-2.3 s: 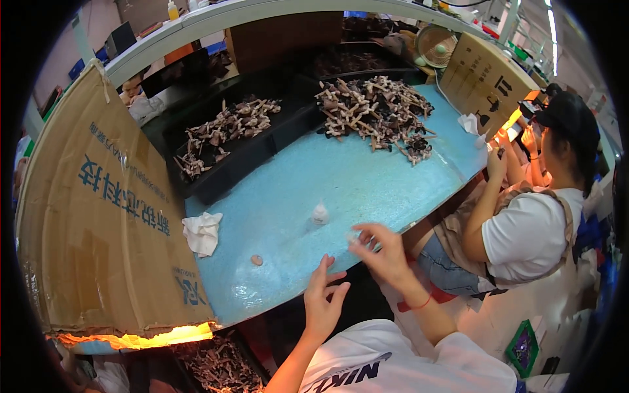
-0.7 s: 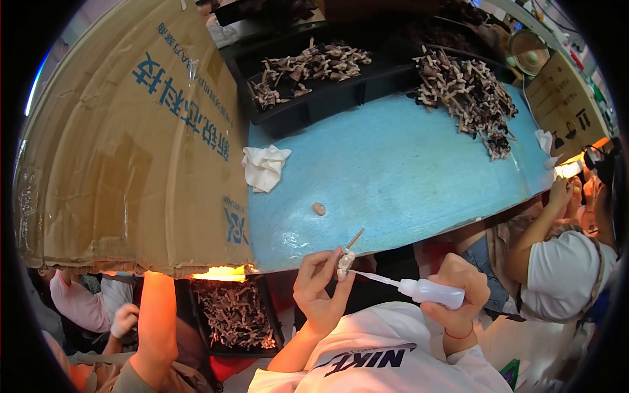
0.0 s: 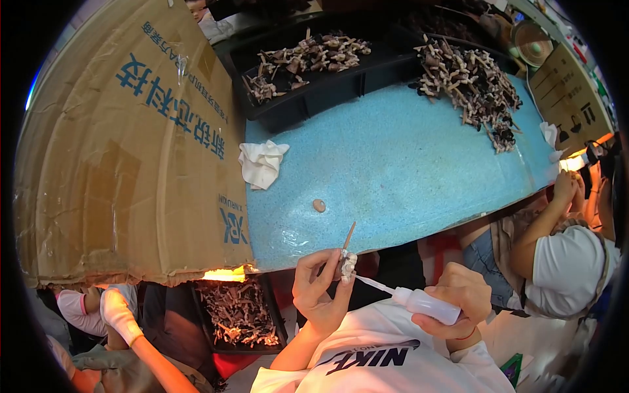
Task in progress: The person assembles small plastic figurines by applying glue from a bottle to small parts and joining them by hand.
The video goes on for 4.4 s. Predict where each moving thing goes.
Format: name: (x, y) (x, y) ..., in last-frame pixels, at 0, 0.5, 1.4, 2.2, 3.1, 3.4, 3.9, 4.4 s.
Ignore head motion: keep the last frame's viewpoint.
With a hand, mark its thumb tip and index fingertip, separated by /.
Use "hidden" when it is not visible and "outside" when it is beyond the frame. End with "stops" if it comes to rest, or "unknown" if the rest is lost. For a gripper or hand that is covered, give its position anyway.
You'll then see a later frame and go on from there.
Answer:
small translucent glue bottle: (428, 306) (425, 306) (428, 306) (431, 304) (421, 308) (421, 307) (452, 275) (395, 178)
plastic figurine with white hair and tan blade: (347, 265) (346, 266) (345, 271) (344, 271) (345, 271) (347, 271) (344, 269) (294, 252)
left hand: (347, 272)/(340, 252) (346, 274)/(339, 254) (349, 278)/(340, 257) (353, 280)/(345, 259) (355, 283)/(351, 268) (355, 285)/(352, 267) (351, 281)/(349, 266) (292, 262)/(298, 252)
right hand: (406, 313)/(427, 292) (404, 315)/(424, 292) (405, 314)/(425, 295) (407, 313)/(427, 294) (400, 319)/(421, 299) (400, 319)/(422, 300) (448, 294)/(454, 265) (393, 186)/(405, 159)

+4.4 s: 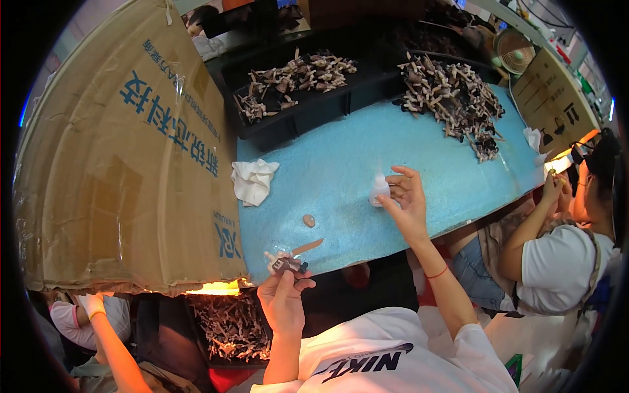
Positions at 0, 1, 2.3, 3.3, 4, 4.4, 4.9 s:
plastic figurine with white hair and tan blade: (287, 265) (277, 268) (309, 275) (328, 281) (338, 283) stops
small pink oval plastic part: (309, 220) hidden (317, 278) hidden hidden hidden hidden
left hand: (285, 275)/(290, 265) (283, 276)/(278, 266) (301, 280)/(297, 267) (325, 300)/(323, 266) (339, 302)/(335, 268) (325, 298)/(328, 265) (331, 296)/(336, 266)
right hand: (379, 199)/(390, 173) (321, 224)/(311, 219) (328, 277)/(325, 269) (345, 287)/(338, 253) (354, 291)/(336, 243) (347, 288)/(332, 230) (351, 290)/(343, 214)

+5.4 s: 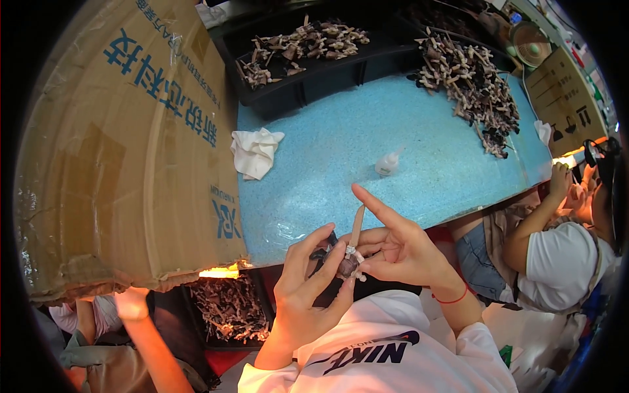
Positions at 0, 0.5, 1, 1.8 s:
left hand: (343, 281)/(347, 246) (339, 278)/(340, 242) (309, 254)/(345, 241) (320, 275)/(345, 263)
right hand: (362, 268)/(356, 187) (355, 273)/(347, 196) (351, 269)/(358, 213) (356, 276)/(358, 230)

